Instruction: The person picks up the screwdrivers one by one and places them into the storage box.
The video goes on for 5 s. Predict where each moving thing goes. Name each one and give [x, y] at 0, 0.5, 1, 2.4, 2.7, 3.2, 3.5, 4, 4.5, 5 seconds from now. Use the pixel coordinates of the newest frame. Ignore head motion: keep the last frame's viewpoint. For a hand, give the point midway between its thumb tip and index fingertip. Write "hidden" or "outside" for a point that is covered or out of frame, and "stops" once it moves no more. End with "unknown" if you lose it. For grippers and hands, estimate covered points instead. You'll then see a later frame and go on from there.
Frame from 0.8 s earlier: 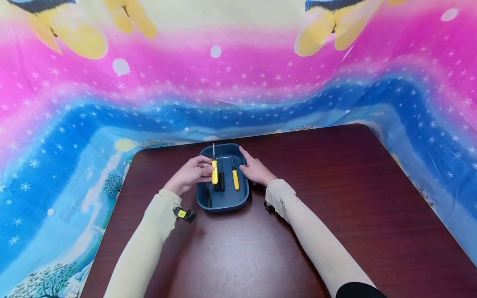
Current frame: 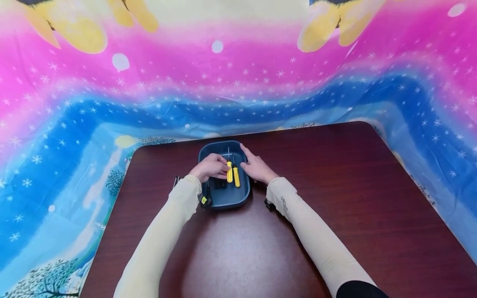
left hand: [232, 167] [231, 170] [233, 170] [196, 164] [173, 182] [173, 200] [171, 200] stops

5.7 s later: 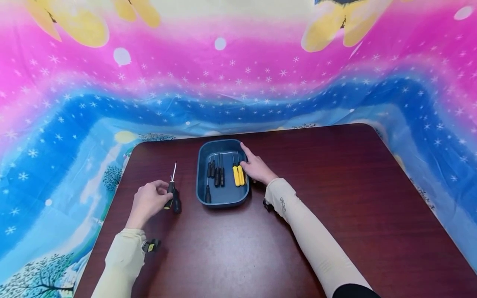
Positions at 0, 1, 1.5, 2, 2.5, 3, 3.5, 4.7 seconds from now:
black and yellow screwdriver: [171, 188] [192, 173] [203, 167] [211, 163] [220, 164] [223, 164] [227, 168] [230, 173]
left hand: [171, 191] [192, 176] [204, 171] [212, 166] [222, 166] [225, 165] [229, 169] [231, 172]

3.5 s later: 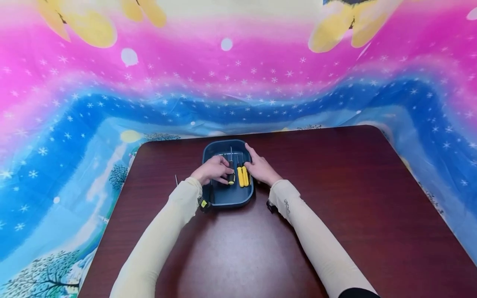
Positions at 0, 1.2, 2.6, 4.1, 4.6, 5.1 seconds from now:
large black-handled screwdriver: [181, 199] [181, 199] [181, 199] [178, 193] [181, 178] [194, 170]
left hand: [233, 170] [236, 173] [190, 169] [178, 191] [182, 176] [194, 168]

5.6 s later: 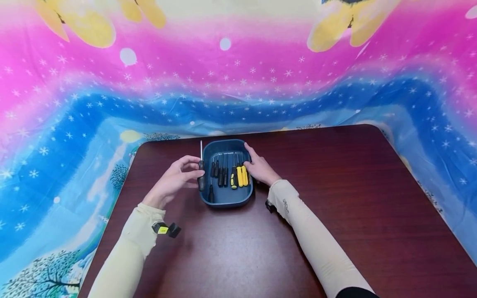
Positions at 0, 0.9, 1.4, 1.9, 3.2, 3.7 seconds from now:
large black-handled screwdriver: [201, 168] [219, 174] [223, 177] [226, 179] [227, 184] [227, 184]
left hand: [204, 167] [222, 174] [227, 179] [229, 182] [224, 181] [212, 175]

